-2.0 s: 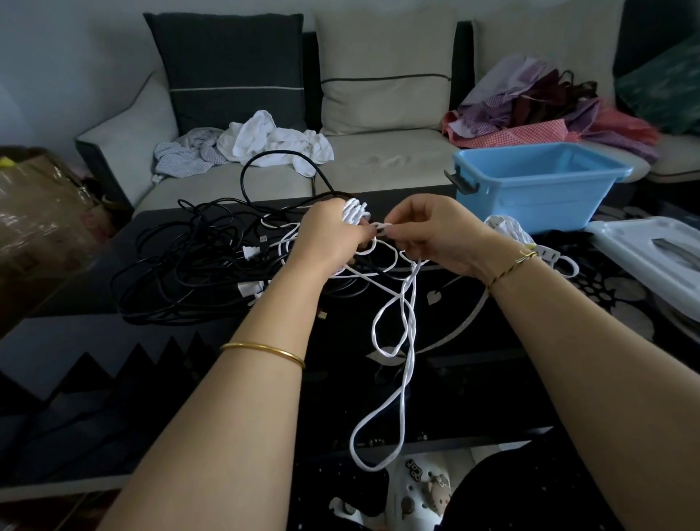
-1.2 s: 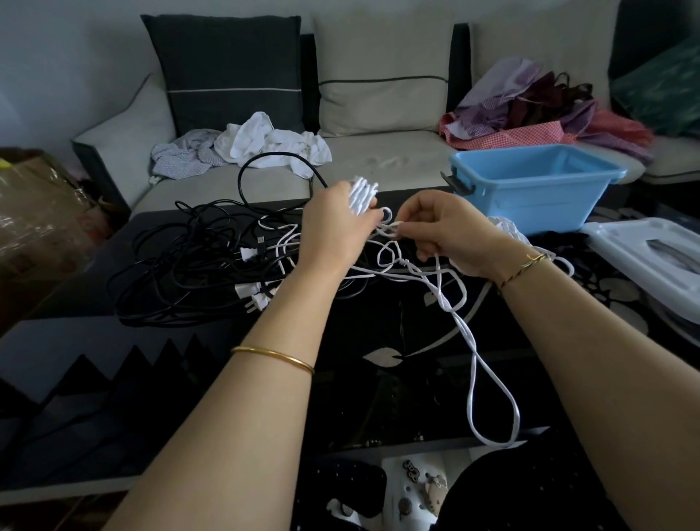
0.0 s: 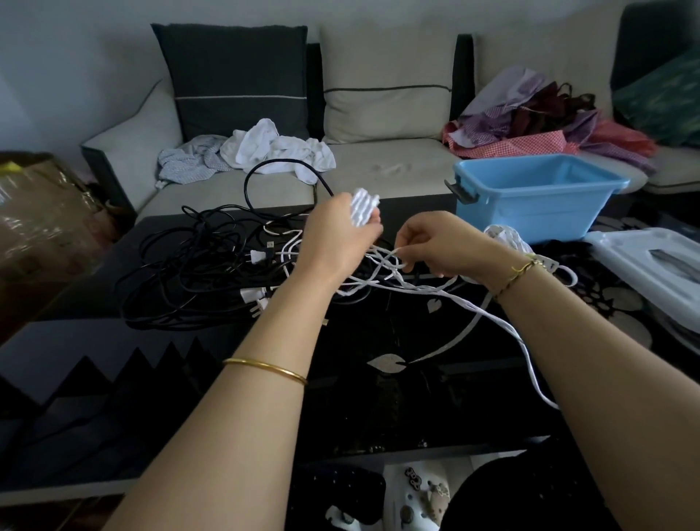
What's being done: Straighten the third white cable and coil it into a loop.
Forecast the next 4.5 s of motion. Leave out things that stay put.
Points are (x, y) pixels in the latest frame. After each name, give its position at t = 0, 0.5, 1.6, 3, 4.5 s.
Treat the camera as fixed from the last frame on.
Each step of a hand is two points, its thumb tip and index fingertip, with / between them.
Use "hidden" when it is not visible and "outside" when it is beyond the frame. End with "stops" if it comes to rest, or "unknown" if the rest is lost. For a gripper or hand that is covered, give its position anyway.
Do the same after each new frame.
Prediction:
long white power cable: (370, 246) (337, 238) (346, 236) (322, 235) (319, 237)
left hand: (376, 218)/(368, 220) (323, 227)/(326, 231) (346, 218)/(340, 218) (273, 213)/(262, 209) (278, 233)/(270, 230)
right hand: (398, 252)/(401, 253) (406, 234)/(413, 237) (402, 210)/(405, 218) (378, 249)/(408, 250) (384, 260)/(407, 274)

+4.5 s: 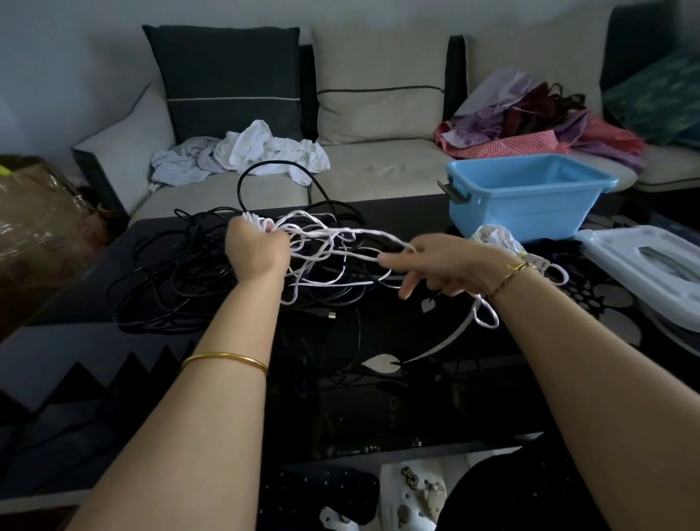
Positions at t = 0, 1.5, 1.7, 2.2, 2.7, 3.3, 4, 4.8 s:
long white power cable: (312, 239) (308, 258) (322, 257) (346, 243) (298, 250) (360, 238) (290, 206) (339, 247)
left hand: (271, 235)/(262, 232) (248, 213)/(250, 205) (310, 213)/(314, 212) (336, 187)/(328, 190) (261, 175)/(264, 175) (340, 217)/(337, 225) (223, 162)/(226, 157) (338, 201)/(338, 212)
right hand: (377, 261)/(400, 274) (453, 255)/(453, 265) (397, 238)/(400, 246) (375, 240)/(378, 250) (397, 303)/(392, 301) (413, 240)/(400, 231) (439, 282)/(446, 284) (379, 201)/(372, 214)

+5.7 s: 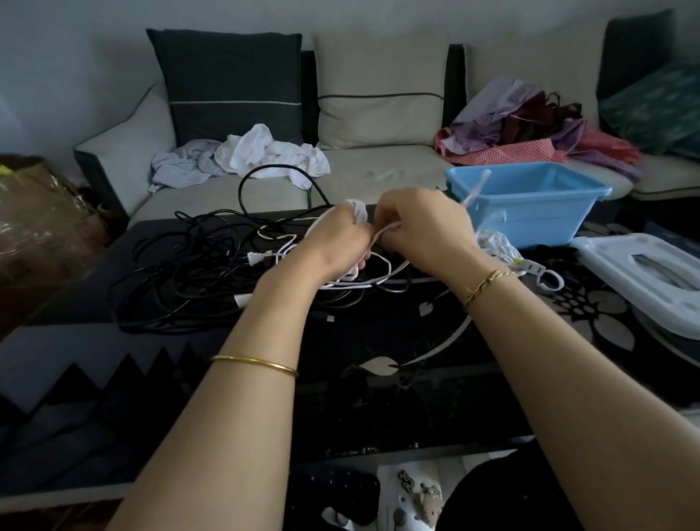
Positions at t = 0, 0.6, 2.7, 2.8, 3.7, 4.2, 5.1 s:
long white power cable: (355, 235) (346, 253) (311, 253) (304, 249) (375, 258) (358, 233) (350, 243)
left hand: (372, 232)/(366, 236) (343, 199)/(338, 211) unknown
right hand: (384, 228)/(376, 224) (389, 225)/(378, 221) (370, 255)/(361, 255) (363, 250)/(368, 253) (376, 198)/(376, 225) (378, 212)/(377, 231) (370, 217)/(363, 216)

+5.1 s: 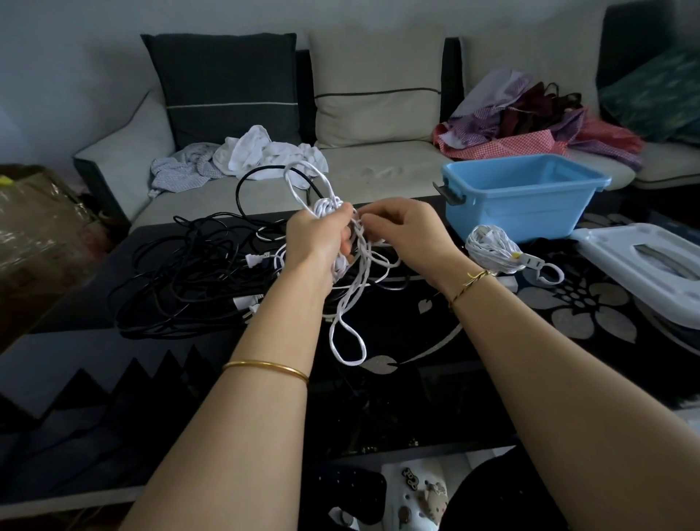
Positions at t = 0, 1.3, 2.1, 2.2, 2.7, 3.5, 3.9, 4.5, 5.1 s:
long white power cable: (345, 243) (326, 239) (323, 254) (328, 252) (352, 253) (349, 247) (349, 247) (291, 216) (300, 216)
left hand: (346, 206)/(346, 217) (308, 207)/(309, 219) (301, 232)/(302, 239) (300, 231)/(305, 235) (371, 219)/(360, 244) (360, 223)/(360, 237) (356, 223)/(352, 231) (282, 181)/(289, 192) (286, 183)/(290, 190)
right hand: (364, 216)/(357, 215) (385, 253)/(388, 265) (373, 239)/(371, 238) (369, 252)/(368, 255) (385, 222)/(396, 233) (381, 221)/(385, 215) (381, 220)/(387, 222) (369, 253)/(360, 263) (382, 172)/(385, 162)

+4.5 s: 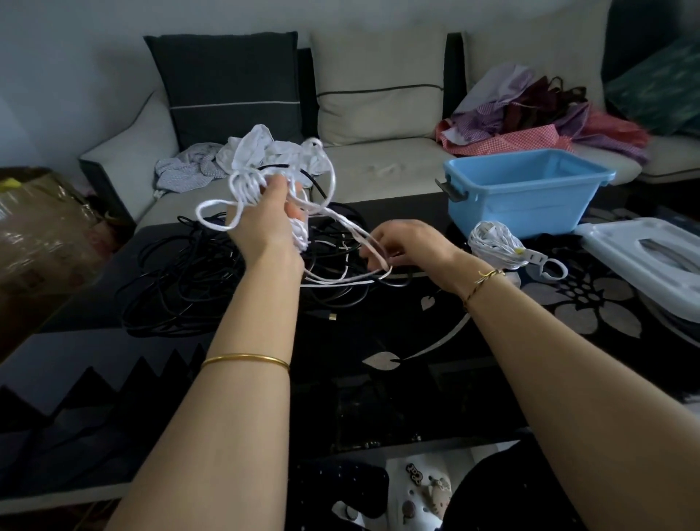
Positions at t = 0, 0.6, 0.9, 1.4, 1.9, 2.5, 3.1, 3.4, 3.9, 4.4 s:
long white power cable: (293, 214) (302, 214) (311, 213) (313, 219) (337, 231) (347, 230) (319, 241) (321, 241) (338, 246) (330, 248)
left hand: (284, 180)/(291, 190) (288, 182)/(293, 188) (300, 192)/(301, 199) (301, 189)/(297, 199) (344, 206)/(340, 215) (356, 215)/(353, 222) (284, 227)/(286, 228) (292, 215)/(294, 218) (328, 214)/(328, 219) (310, 246)/(308, 248)
right hand: (372, 250)/(362, 260) (383, 169)/(387, 159) (404, 142)/(407, 124) (398, 177)/(405, 196) (374, 189)/(368, 189) (376, 206)/(377, 206) (404, 286)/(435, 293) (412, 284)/(427, 289) (357, 245)/(362, 260) (423, 159)/(421, 165)

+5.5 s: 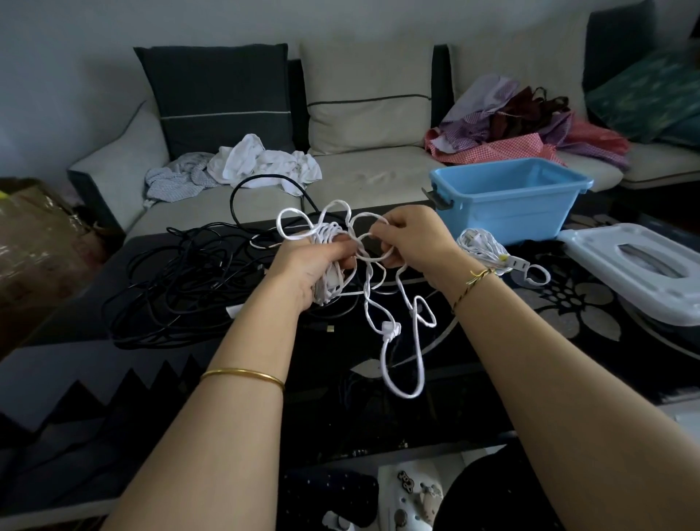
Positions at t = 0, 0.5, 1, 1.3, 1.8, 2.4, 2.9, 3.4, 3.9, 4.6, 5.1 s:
long white power cable: (339, 263) (337, 265) (333, 267) (336, 268) (328, 267) (323, 269) (335, 272) (335, 270) (309, 277) (336, 275) (329, 273)
left hand: (357, 248)/(351, 240) (353, 239)/(348, 238) (355, 235)/(352, 238) (346, 239)/(343, 240) (335, 238)/(335, 241) (314, 250)/(315, 252) (344, 249)/(345, 252) (341, 250)/(337, 251) (294, 256)/(294, 258) (347, 245)/(352, 248) (324, 257)/(322, 265)
right hand: (375, 228)/(377, 241) (411, 207)/(395, 196) (340, 253)/(356, 247) (364, 229)/(367, 233) (384, 213)/(387, 216) (402, 190)/(418, 201) (340, 259)/(359, 271) (349, 250)/(351, 261) (425, 175)/(441, 186) (344, 254)/(354, 273) (389, 188)/(399, 192)

